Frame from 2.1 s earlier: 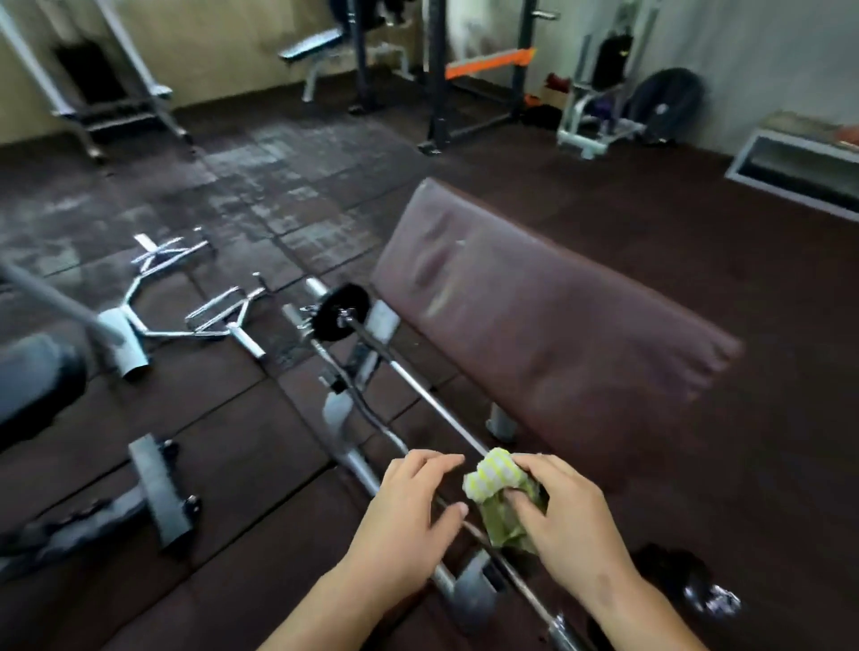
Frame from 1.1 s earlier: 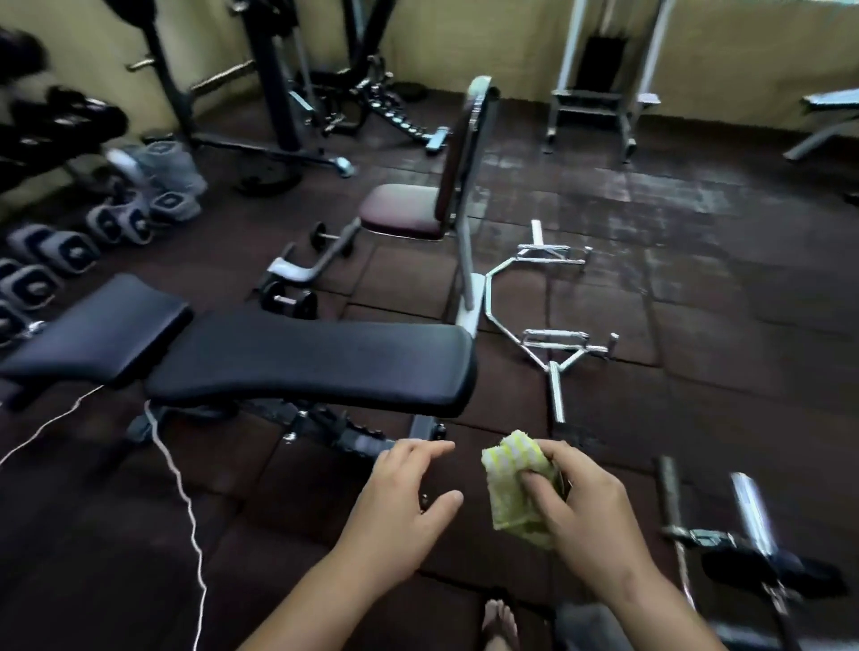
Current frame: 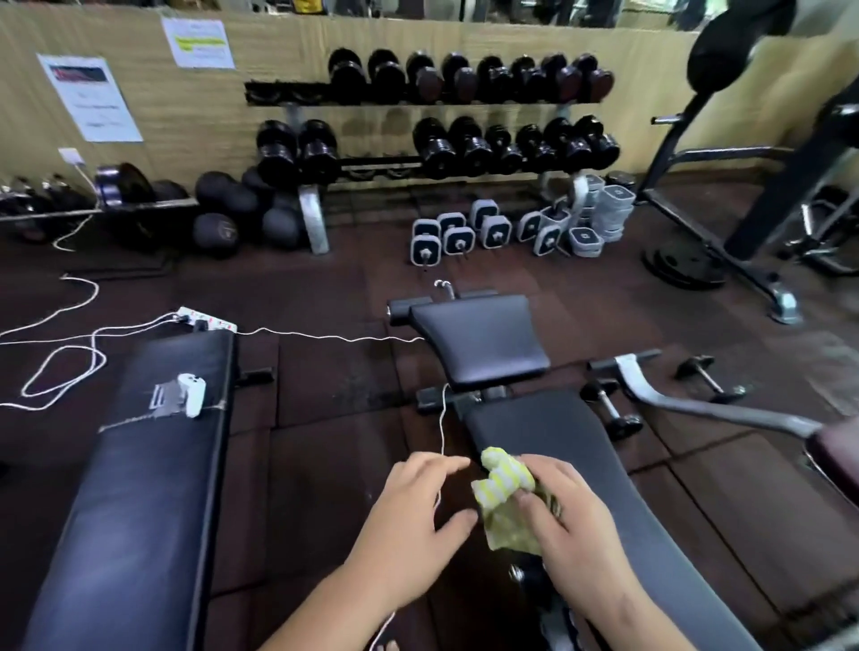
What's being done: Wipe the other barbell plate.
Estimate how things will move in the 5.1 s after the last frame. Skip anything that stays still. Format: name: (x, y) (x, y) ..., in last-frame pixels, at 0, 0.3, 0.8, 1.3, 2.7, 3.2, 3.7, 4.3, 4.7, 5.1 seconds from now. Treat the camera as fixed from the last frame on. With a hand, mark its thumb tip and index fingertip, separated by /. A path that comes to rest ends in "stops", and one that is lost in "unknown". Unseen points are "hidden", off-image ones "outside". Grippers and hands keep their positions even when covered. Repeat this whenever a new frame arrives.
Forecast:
yellow-green striped cloth: (506, 498) (430, 363) (405, 256) (373, 209) (347, 134) (346, 119) (357, 103) (422, 103) (463, 105) (490, 102)
left hand: (476, 510)/(474, 456) (399, 369)/(398, 334) (387, 259)/(382, 239) (338, 204)/(334, 191) (330, 119)/(328, 113) (332, 110)/(332, 105) (345, 92)/(350, 88) (412, 93)/(421, 91) (454, 97)/(465, 96) (484, 94)/(497, 93)
right hand: (522, 499)/(498, 473) (442, 360)/(422, 334) (414, 254)/(400, 239) (379, 205)/(368, 195) (352, 131)/(345, 125) (351, 118)/(345, 112) (365, 102)/(361, 96) (430, 104)/(428, 96) (469, 107)/(469, 98) (495, 103)/(497, 96)

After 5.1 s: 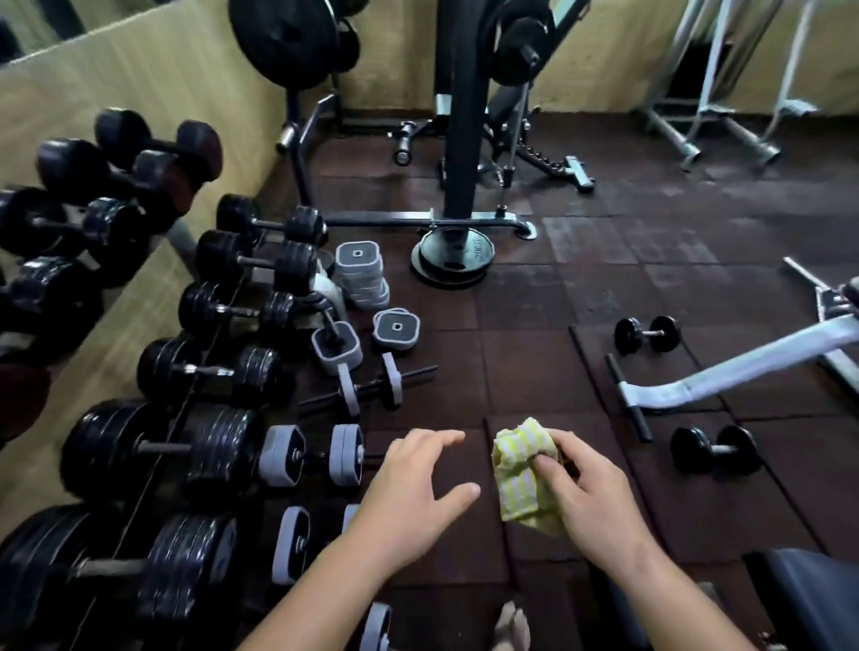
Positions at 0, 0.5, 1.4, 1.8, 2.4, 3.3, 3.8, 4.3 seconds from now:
yellow-green striped cloth: (523, 474) (586, 328) (622, 245) (587, 205) (585, 148) (621, 91) (610, 76) (609, 65)
left hand: (481, 477)/(470, 424) (559, 331)/(547, 302) (606, 240)/(595, 220) (564, 195)/(559, 182) (564, 141)/(562, 134) (599, 90)/(597, 86) (595, 76)/(592, 72) (599, 65)/(591, 61)
right hand: (540, 458)/(524, 444) (594, 321)/(589, 306) (629, 237)/(629, 225) (595, 197)/(591, 188) (595, 142)/(590, 135) (627, 91)/(625, 79) (615, 76)/(612, 66) (612, 65)/(609, 57)

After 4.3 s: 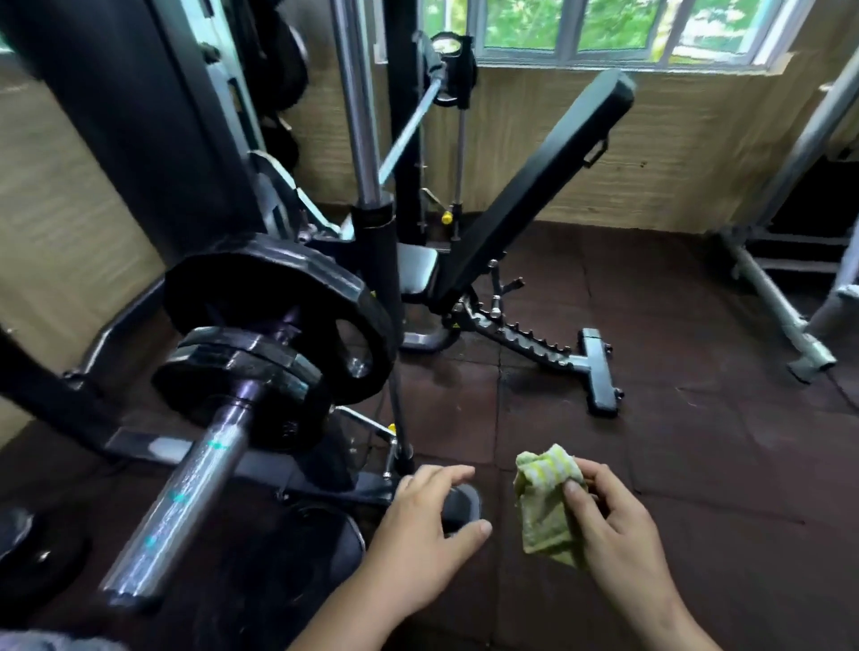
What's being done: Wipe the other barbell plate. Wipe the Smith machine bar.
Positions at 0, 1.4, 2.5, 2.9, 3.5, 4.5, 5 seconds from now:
yellow-green striped cloth: (548, 502) (186, 480) (168, 497) (154, 496) (177, 501) (144, 498) (159, 490)
left hand: (493, 525)/(481, 468) (155, 613)/(96, 571) (130, 647)/(81, 596) outside/(65, 612) outside/(80, 598) (88, 646)/(82, 589) outside/(73, 603)
right hand: (565, 489)/(550, 472) (210, 512)/(176, 486) (123, 518)/(156, 494) (147, 522)/(144, 487) (166, 578)/(161, 512) (98, 577)/(113, 560) (117, 528)/(134, 508)

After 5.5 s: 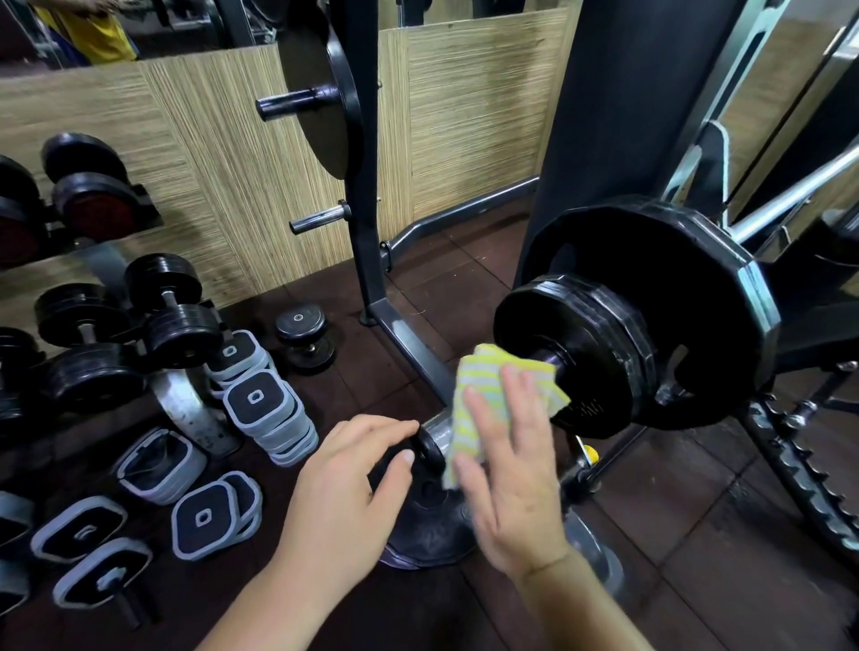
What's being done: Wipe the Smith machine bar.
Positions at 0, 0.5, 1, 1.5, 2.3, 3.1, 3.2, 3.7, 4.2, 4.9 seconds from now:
yellow-green striped cloth: (494, 396) (522, 383) (480, 391) (501, 419) outside outside outside outside outside outside
left hand: (405, 454)/(420, 427) (403, 455)/(419, 427) (404, 458)/(419, 427) (450, 433)/(467, 401) outside outside outside outside outside outside
right hand: (458, 451)/(467, 394) (492, 427)/(499, 376) (438, 424)/(434, 400) (517, 426)/(487, 406) outside outside outside outside outside outside

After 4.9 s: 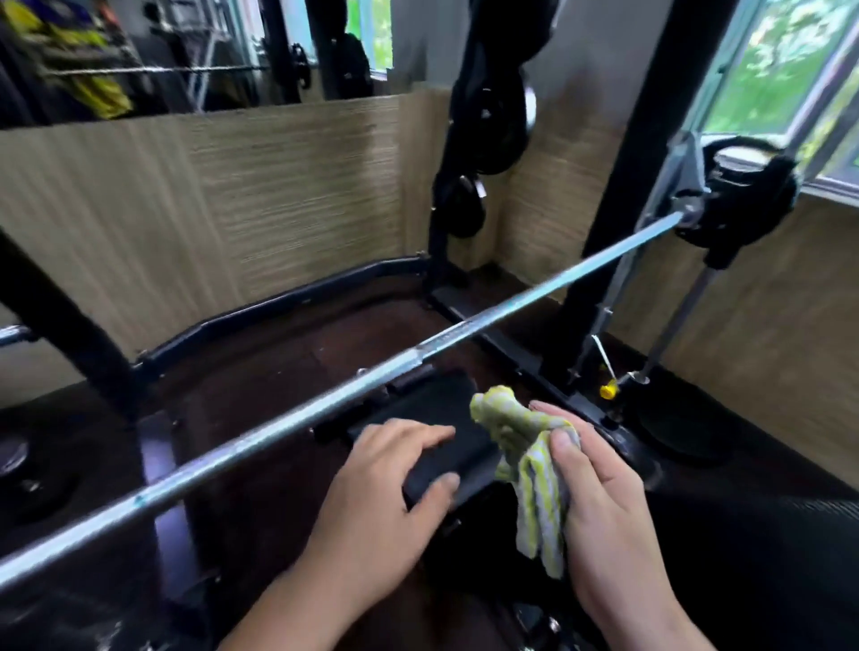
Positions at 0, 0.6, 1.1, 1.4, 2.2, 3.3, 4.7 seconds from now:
yellow-green striped cloth: (529, 466) (352, 381) (294, 413) (136, 490) (44, 541) (51, 547) (381, 368)
left hand: (453, 480)/(455, 433) (264, 463)/(253, 428) (89, 562)/(72, 517) outside outside outside (186, 501)/(191, 442)
right hand: (553, 436)/(524, 413) (340, 420)/(327, 379) (247, 445)/(242, 419) (71, 540)/(76, 502) outside outside (354, 368)/(362, 366)

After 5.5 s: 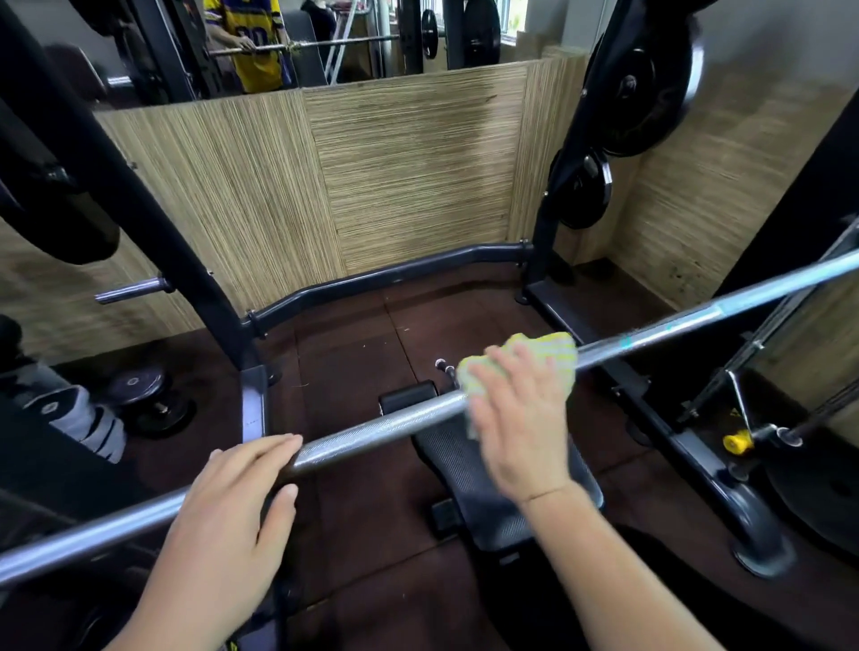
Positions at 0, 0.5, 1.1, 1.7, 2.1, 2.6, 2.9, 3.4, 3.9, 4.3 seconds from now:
yellow-green striped cloth: (517, 368) (576, 357) (645, 319) (648, 309) (763, 273) (815, 250) (780, 270) (773, 268) (813, 260) (810, 260)
left hand: (295, 492)/(306, 443) (358, 463)/(369, 421) (537, 386)/(548, 346) (579, 358)/(592, 314) (639, 339)/(641, 300) (712, 317)/(729, 283) (713, 321)/(735, 286) (724, 308)/(750, 272) (740, 304)/(764, 273) (716, 309)/(741, 279)
right hand: (469, 398)/(467, 369) (481, 358)/(499, 381) (575, 335)/(574, 330) (608, 329)/(605, 319) (718, 285)/(706, 282) (764, 262)/(751, 271) (766, 267)/(747, 277) (763, 275)/(742, 275) (792, 266)/(817, 248) (771, 269)/(765, 255)

